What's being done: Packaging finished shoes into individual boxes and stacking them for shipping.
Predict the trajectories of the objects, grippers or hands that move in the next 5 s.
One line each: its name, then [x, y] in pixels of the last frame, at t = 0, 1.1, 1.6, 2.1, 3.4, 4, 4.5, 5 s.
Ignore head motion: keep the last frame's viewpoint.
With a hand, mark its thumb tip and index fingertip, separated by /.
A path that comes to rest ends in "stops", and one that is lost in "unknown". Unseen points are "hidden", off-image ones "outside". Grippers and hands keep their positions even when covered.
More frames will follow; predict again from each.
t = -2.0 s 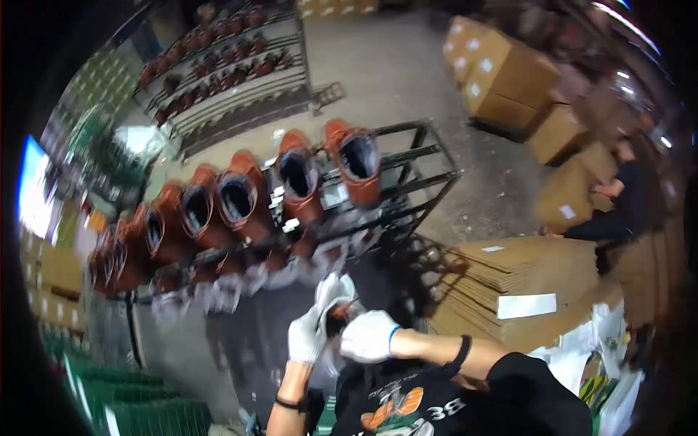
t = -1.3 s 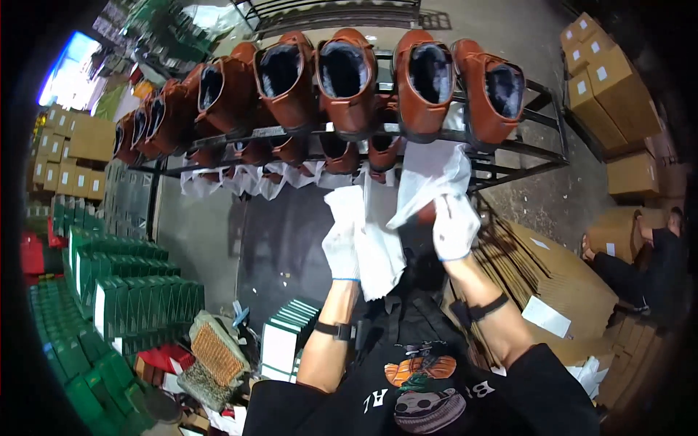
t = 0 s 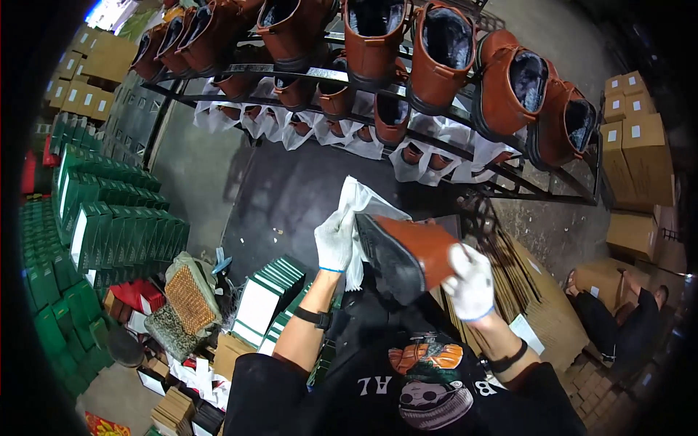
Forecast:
brown leather shoe: [406, 254] [461, 145] [457, 154] [457, 154] hidden hidden hidden hidden
brown leather shoe: [390, 118] [390, 118] [385, 120] [388, 242] [398, 127] [380, 117] stops
brown leather shoe: [336, 100] [336, 100] [336, 100] [336, 100] [336, 100] [336, 86] [299, 211] [308, 200]
bunch of white shoe bags: [358, 223] [390, 224] [354, 230] [341, 222] [327, 188] [290, 193] [266, 198] [268, 194]
white shoe bag: [380, 206] [471, 136] [453, 141] [453, 141] hidden hidden hidden hidden
white shoe bag: hidden hidden [369, 227] [350, 199] [399, 113] [380, 105] stops
white shoe bag: hidden hidden hidden hidden hidden [304, 189] [277, 175] [300, 159]
left hand: [349, 213]/[350, 211] [362, 204]/[365, 203] [333, 218]/[333, 215] [334, 212]/[335, 207] [301, 172]/[310, 177] [270, 182]/[276, 182] [267, 189]/[270, 183] [264, 189]/[271, 188]
right hand: [446, 253]/[442, 257] [448, 162]/[455, 155] [385, 151]/[392, 129] [424, 246]/[413, 247] [381, 145]/[387, 141] [313, 108]/[325, 104] [304, 231]/[303, 229] [307, 195]/[316, 192]

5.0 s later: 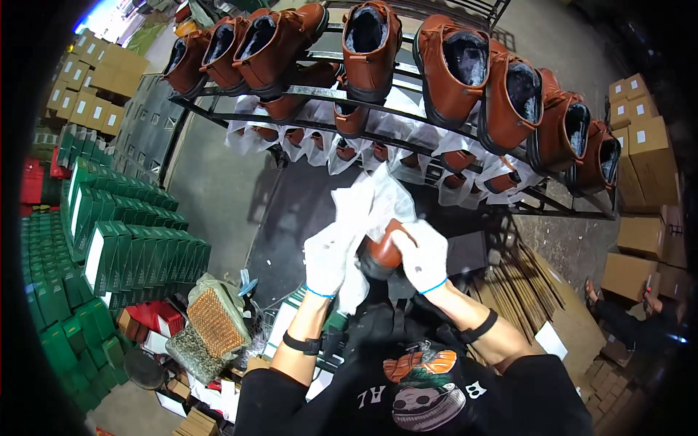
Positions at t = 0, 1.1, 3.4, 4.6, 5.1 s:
brown leather shoe: [350, 118] [344, 183] hidden hidden hidden
brown leather shoe: [284, 106] [284, 106] [266, 219] [290, 174] hidden
bunch of white shoe bags: [352, 234] [307, 240] [245, 213] [246, 215] [206, 200]
white shoe bag: hidden hidden [256, 194] [279, 152] hidden
left hand: [349, 229]/[354, 227] [288, 226]/[291, 226] [233, 202]/[239, 203] [235, 208]/[241, 205] [191, 196]/[197, 193]
right hand: [396, 236]/[402, 233] [351, 189]/[352, 191] [265, 191]/[262, 195] [286, 186]/[289, 182] [227, 169]/[229, 161]

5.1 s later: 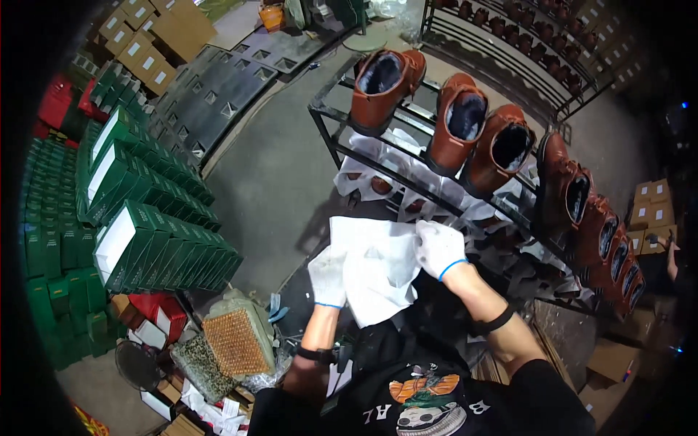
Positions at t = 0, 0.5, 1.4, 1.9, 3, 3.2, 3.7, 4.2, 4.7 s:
brown leather shoe: [384, 87] [400, 166] [368, 255] [392, 117] [387, 107] stops
brown leather shoe: [458, 120] [458, 120] [458, 120] [458, 120] [420, 290] [414, 264] [414, 247] [446, 119] [446, 119]
brown leather shoe: [499, 149] [499, 149] [499, 149] [499, 149] [499, 149] [499, 149] [499, 149] [499, 149] [515, 218]
bunch of white shoe bags: [374, 265] [334, 262] [344, 262] [336, 249] [370, 255] [388, 256] [359, 263] [398, 264] [404, 265]
white shoe bag: hidden [345, 255] [354, 233] [397, 88] [396, 75] stops
white shoe bag: hidden hidden hidden hidden [383, 229] [388, 218] [408, 200] [452, 88] [452, 88]
left hand: [346, 251]/[351, 248] [311, 257]/[310, 240] [344, 252]/[345, 241] [297, 236]/[301, 236] [366, 247]/[368, 240] [397, 241]/[399, 233] [367, 268]/[372, 269] [367, 237]/[374, 231] [383, 242]/[381, 235]
right hand: [417, 242]/[419, 234] [426, 169]/[419, 175] [373, 304]/[379, 298] [384, 146]/[389, 137] [453, 300]/[446, 301] [420, 313]/[432, 309] [447, 277]/[451, 267] [432, 266]/[436, 253] [567, 244]/[556, 233]

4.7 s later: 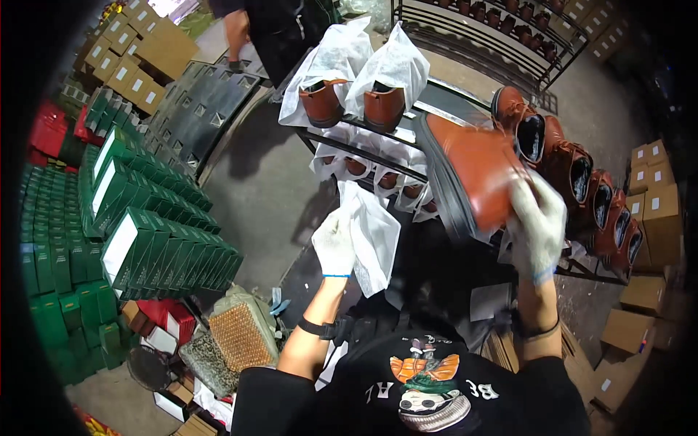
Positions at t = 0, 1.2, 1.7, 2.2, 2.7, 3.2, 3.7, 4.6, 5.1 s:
brown leather shoe: [469, 174] [460, 149] [449, 120] stops
brown leather shoe: [519, 128] [519, 128] [519, 128] [546, 318] [518, 284] [543, 128] hidden hidden [507, 146]
white shoe bag: hidden [461, 119] [454, 89] stops
white shoe bag: hidden [391, 230] [433, 238] [444, 251] [484, 240] [518, 100] hidden hidden [506, 113]
white shoe bag: [491, 302] [491, 302] [491, 302] [491, 302] [491, 302] [491, 302] [496, 292] [536, 331] [551, 294]
left hand: [345, 213]/[346, 209] [353, 223]/[361, 215] [413, 234]/[412, 232] [458, 271]/[457, 264] [524, 291]/[524, 282] [544, 230]/[533, 206] [490, 299]/[486, 299] [602, 320]/[597, 321] [600, 290]/[593, 297]
right hand: [513, 183]/[501, 175] [471, 185]/[473, 174] [520, 198]/[527, 184] [581, 318]/[576, 310] [554, 285]/[544, 284] [561, 189]/[564, 178] [514, 304]/[516, 312] [602, 332]/[600, 322] [599, 308]/[595, 308]

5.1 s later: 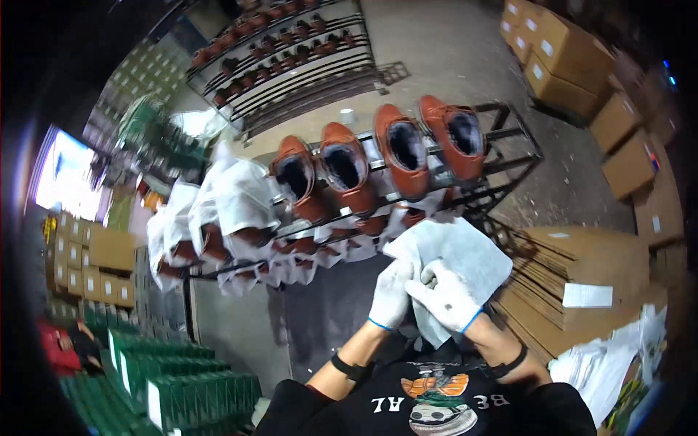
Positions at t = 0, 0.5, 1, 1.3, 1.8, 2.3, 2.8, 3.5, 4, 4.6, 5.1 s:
brown leather shoe: [299, 180] [299, 180] [344, 304] [325, 335] [324, 336] [302, 333] [265, 187] hidden hidden hidden [283, 226]
white shoe bag: [449, 267] [364, 292] [334, 307] [315, 289] [301, 290] [303, 284] [261, 167] hidden hidden hidden [277, 193]
bunch of white shoe bags: [586, 369] [586, 369] [586, 369] [586, 369] [586, 369] [586, 369] [586, 369] [612, 369] [626, 373] [624, 331] [386, 304]
left hand: [406, 263]/[414, 272] [285, 319]/[288, 316] [273, 333]/[275, 328] [280, 327]/[281, 321] [285, 320]/[285, 313] [287, 348]/[286, 340] [261, 305]/[262, 288] [620, 310]/[620, 307] [662, 335]/[647, 339] [623, 299]/[622, 303] [344, 322]/[348, 318]
right hand: [413, 286]/[427, 281] [341, 300]/[344, 281] [321, 324]/[323, 318] [315, 365]/[329, 359] [309, 370]/[315, 370] [303, 361]/[303, 353] [266, 228]/[269, 221] [621, 353]/[619, 359] [630, 372]/[631, 371] [616, 318]/[619, 320] [419, 302]/[422, 304]

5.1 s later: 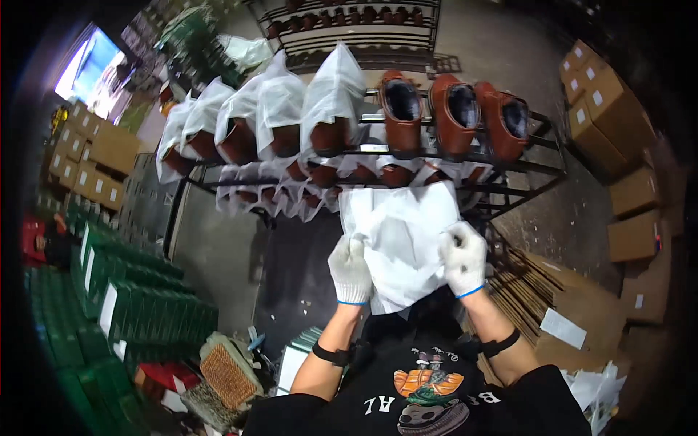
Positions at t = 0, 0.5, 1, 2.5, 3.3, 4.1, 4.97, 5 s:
brown leather shoe: [400, 111] [403, 128] [386, 279] [385, 131] stops
brown leather shoe: [454, 113] [454, 113] [454, 113] [454, 113] [441, 251] [458, 198] [463, 111] [463, 111]
brown leather shoe: [503, 120] [503, 120] [503, 120] [503, 120] [503, 120] [503, 120] [504, 137] [510, 146]
bunch of white shoe bags: [398, 242] [346, 255] [343, 254] [395, 241] [412, 226] [401, 239] [453, 219] [451, 218]
white shoe bag: hidden [370, 247] [359, 239] [385, 99] stops
white shoe bag: hidden hidden hidden hidden [420, 211] [462, 170] [465, 87] [465, 87]
left hand: [357, 240]/[361, 239] [322, 250]/[325, 249] [340, 259]/[341, 254] [348, 233]/[353, 229] [407, 229]/[407, 223] [388, 222]/[391, 218] [423, 205]/[421, 201] [420, 206]/[418, 202]
right hand: [443, 237]/[444, 241] [401, 141]/[406, 128] [398, 302]/[407, 297] [441, 218]/[448, 209] [455, 292]/[466, 290] [473, 226]/[477, 214] [526, 146]/[528, 142] [537, 150]/[536, 148]

